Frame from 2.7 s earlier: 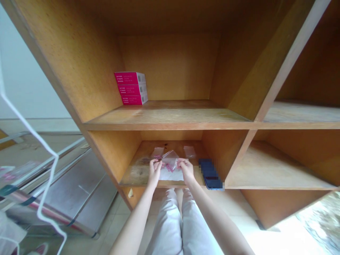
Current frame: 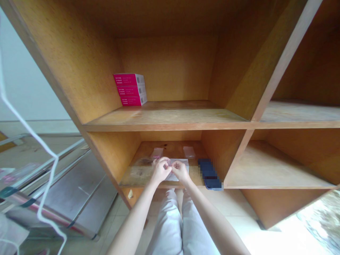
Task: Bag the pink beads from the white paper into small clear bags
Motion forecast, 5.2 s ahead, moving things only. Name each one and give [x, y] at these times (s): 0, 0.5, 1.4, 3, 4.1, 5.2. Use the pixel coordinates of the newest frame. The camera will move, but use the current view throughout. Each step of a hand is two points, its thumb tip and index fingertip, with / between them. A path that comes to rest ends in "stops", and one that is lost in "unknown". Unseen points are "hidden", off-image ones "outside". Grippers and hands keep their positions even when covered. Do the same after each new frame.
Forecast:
small clear plastic bag: [169, 165] [168, 166] [166, 168] [162, 167] stops
left hand: [168, 167]/[168, 169] [167, 167]/[168, 170] [167, 171]/[168, 165] [166, 169]/[161, 161] stops
right hand: [171, 167]/[172, 169] [168, 169]/[165, 166] [169, 168]/[169, 167] [164, 164]/[163, 165] [174, 165]/[173, 167] [174, 165]/[171, 166]

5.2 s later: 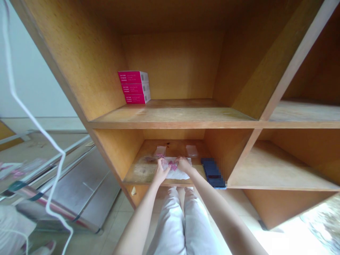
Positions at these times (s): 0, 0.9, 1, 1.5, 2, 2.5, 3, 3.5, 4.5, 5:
right hand: [178, 164]/[174, 165] [171, 159]/[169, 158] [168, 161]/[167, 160] [176, 161]/[171, 161] [178, 162]/[176, 164] [177, 162]/[176, 163] [167, 163]/[165, 163] [173, 160]/[169, 161] [175, 161]/[174, 162] [168, 164]/[167, 167]

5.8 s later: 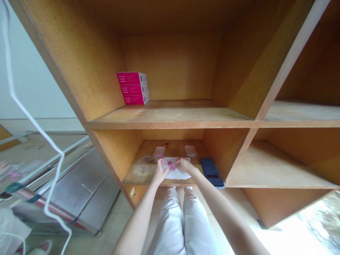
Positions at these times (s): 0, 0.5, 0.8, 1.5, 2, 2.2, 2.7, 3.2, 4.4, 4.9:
small clear plastic bag: [164, 166] [164, 165] [164, 166] [165, 166] [165, 165] [165, 166] [164, 166] [166, 166] [174, 170] [175, 171]
left hand: [168, 166]/[164, 161] [168, 167]/[164, 160] [169, 168]/[164, 160] [168, 167]/[164, 160] [168, 167]/[164, 160] [169, 168]/[164, 160] [169, 167]/[164, 160] [168, 168]/[163, 159] [170, 163]/[171, 164] [170, 165]/[172, 165]
right hand: [177, 166]/[176, 169] [173, 160]/[172, 160] [166, 163]/[166, 166] [178, 168]/[175, 169] [173, 163]/[172, 165] [168, 162]/[166, 163] [166, 162]/[167, 168] [167, 166]/[167, 169] [179, 163]/[179, 164] [180, 163]/[179, 166]

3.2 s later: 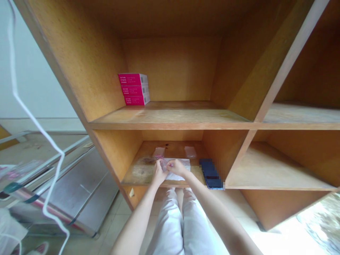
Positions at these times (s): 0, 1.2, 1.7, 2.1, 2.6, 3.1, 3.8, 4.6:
small clear plastic bag: [165, 166] [173, 171] [174, 172] [174, 173] [174, 175] [174, 176] stops
left hand: [168, 169]/[162, 160] [169, 164]/[170, 165] [170, 165]/[172, 166] [169, 166]/[171, 166] [171, 167]/[173, 167] [172, 168]/[173, 169] stops
right hand: [167, 167]/[167, 170] [178, 164]/[178, 164] [179, 164]/[179, 166] [179, 165]/[179, 167] [179, 166]/[178, 167] [178, 167]/[177, 167] stops

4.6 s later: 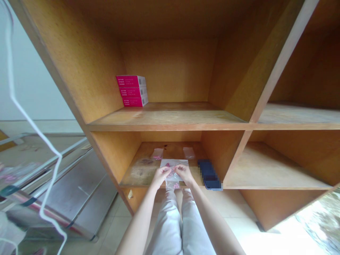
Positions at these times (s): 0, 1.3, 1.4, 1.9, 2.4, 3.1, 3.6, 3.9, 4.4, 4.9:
small clear plastic bag: [173, 179] [173, 180] [173, 180] [173, 179] [174, 178] [175, 177] [176, 177] [176, 177] [175, 177] [174, 170]
right hand: [174, 170]/[174, 170] [174, 171]/[173, 172] [174, 171]/[173, 172] [174, 169]/[175, 170] [175, 168]/[176, 170] [177, 166]/[178, 170] [178, 166]/[178, 170] [178, 166]/[178, 170] [177, 166]/[178, 169] [180, 163]/[178, 166]

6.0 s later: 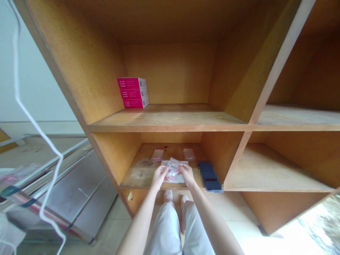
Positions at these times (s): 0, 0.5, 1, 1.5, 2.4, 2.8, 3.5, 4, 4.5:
small clear plastic bag: [173, 167] [173, 167] [174, 167] [173, 164] [158, 153] stops
left hand: [169, 169]/[168, 169] [167, 169]/[165, 169] [177, 177]/[172, 171] [173, 172]/[173, 168] [161, 153]/[157, 154] [163, 155]/[157, 155] [164, 159]/[159, 153] [163, 157]/[157, 150] [158, 164]/[159, 164]

